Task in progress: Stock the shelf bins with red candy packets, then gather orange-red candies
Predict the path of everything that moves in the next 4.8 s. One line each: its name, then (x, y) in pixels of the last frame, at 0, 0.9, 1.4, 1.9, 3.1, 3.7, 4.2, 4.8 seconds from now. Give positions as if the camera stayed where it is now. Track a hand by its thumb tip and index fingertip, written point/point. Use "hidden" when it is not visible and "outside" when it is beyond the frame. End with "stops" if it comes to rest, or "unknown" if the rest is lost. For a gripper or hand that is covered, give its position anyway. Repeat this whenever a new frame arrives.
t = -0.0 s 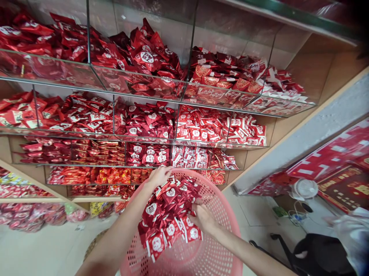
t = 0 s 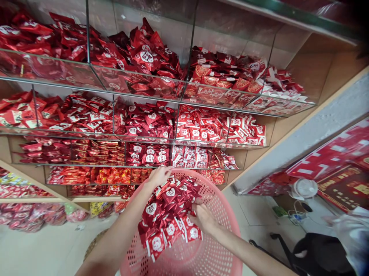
pink plastic basket: (181, 230) (180, 230) (180, 230) (181, 231) (182, 225) (183, 219) (183, 222) (182, 225)
red and white candy packet: (194, 209) (201, 212) (201, 213) (202, 212) hidden hidden hidden hidden
red and white candy packet: hidden hidden hidden hidden hidden (197, 136) (197, 134) (202, 209)
right hand: (191, 215)/(190, 214) (205, 254)/(198, 249) (208, 258)/(201, 253) (209, 251)/(195, 239) unknown

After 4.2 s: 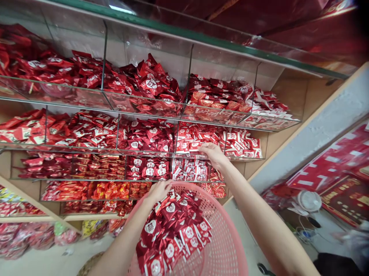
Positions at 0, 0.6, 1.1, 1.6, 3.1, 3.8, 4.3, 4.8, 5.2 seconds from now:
red and white candy packet: (197, 148) (204, 226) (205, 226) hidden hidden hidden hidden hidden hidden
red and white candy packet: hidden hidden hidden hidden (216, 139) (205, 226) hidden hidden hidden
right hand: (197, 147)/(203, 148) (208, 219)/(209, 218) (208, 234)/(210, 231) (202, 223)/(202, 220) (215, 141)/(213, 141) (205, 227)/(208, 233) (195, 236)/(196, 239) (194, 237)/(193, 239) (189, 228)/(192, 222)

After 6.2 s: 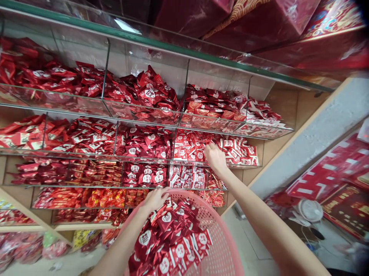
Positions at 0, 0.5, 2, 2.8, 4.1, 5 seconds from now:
pink plastic basket: (180, 248) (180, 253) (179, 260) (180, 254) (176, 261) (180, 267)
red and white candy packet: (208, 145) (211, 145) (194, 240) (202, 238) hidden hidden
red and white candy packet: hidden hidden hidden hidden (175, 196) (163, 269)
right hand: (207, 150)/(207, 151) (209, 147)/(208, 148) (200, 236)/(194, 232) (190, 219)/(188, 210) (184, 190)/(184, 192) (168, 270)/(168, 263)

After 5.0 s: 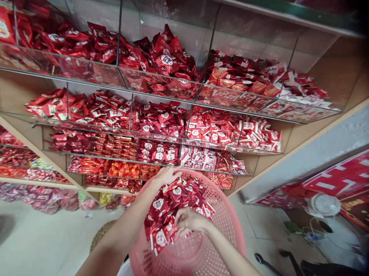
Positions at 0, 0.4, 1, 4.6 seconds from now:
pink plastic basket: (187, 228) (186, 229) (187, 228) (183, 207)
right hand: (176, 229)/(176, 224) (177, 235)/(176, 231) (181, 231)/(178, 227) (164, 215)/(164, 218)

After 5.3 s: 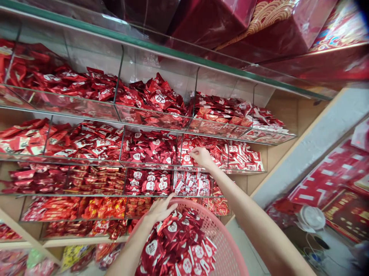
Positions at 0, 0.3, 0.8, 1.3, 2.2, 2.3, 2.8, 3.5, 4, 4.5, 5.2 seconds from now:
pink plastic basket: (186, 255) (186, 258) (185, 274) (187, 275) (188, 262) (188, 260) (187, 255) (188, 258) (189, 262) (189, 267) (190, 275)
red and white candy packet: (188, 157) (191, 157) (179, 245) (189, 265) (199, 252) (199, 251) (200, 250) (200, 250) (200, 251) (200, 251) hidden
red and white candy packet: hidden hidden hidden hidden hidden hidden hidden (213, 160) (216, 161) (224, 163) outside
right hand: (191, 154)/(190, 155) (197, 151)/(197, 155) (183, 240)/(183, 229) (196, 266)/(197, 256) (206, 177)/(207, 178) (210, 165)/(208, 162) (203, 159)/(203, 154) (212, 158)/(210, 158) (215, 159)/(215, 160) (222, 162)/(221, 160) outside

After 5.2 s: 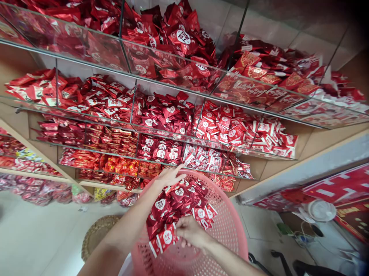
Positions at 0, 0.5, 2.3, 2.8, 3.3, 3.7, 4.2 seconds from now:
pink plastic basket: (189, 228) (188, 226) (189, 225) (188, 225) (188, 225) (189, 221) (188, 215)
red and white candy packet: (168, 238) hidden (175, 228) (172, 228) (173, 222) (186, 216) (186, 216)

